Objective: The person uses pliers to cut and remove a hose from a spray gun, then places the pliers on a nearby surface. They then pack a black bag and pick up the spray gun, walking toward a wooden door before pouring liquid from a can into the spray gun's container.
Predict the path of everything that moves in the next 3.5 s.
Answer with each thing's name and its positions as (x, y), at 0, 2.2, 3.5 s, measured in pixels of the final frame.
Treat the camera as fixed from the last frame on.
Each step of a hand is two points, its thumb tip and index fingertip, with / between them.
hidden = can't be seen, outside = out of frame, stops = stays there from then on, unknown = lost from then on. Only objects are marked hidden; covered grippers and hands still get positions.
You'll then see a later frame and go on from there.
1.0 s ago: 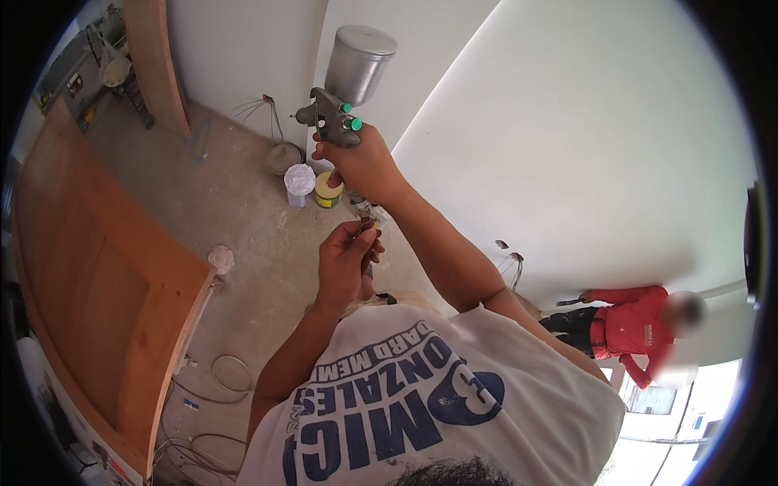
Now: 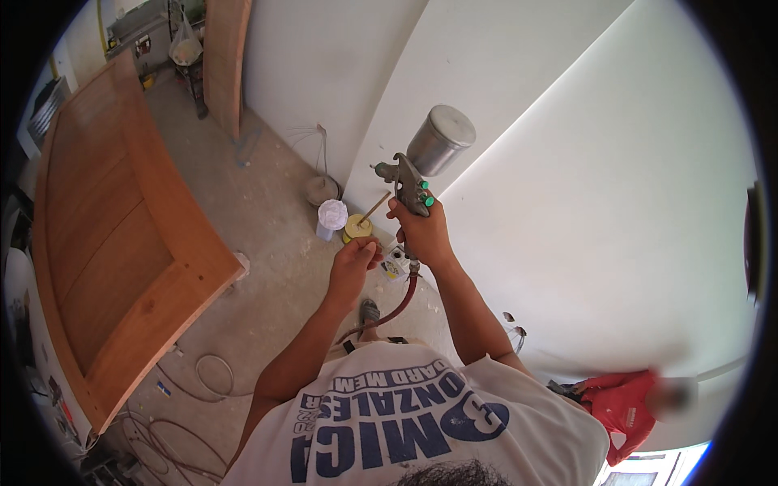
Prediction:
spray gun with metal cup: (417, 176) (363, 238) (368, 249)
red air hose: (410, 292) (398, 328) (403, 334)
left hand: (372, 245)/(378, 242) (348, 287)/(351, 283) (325, 251)/(337, 246)
right hand: (391, 201)/(392, 202) (353, 269)/(358, 247) (359, 288)/(360, 254)

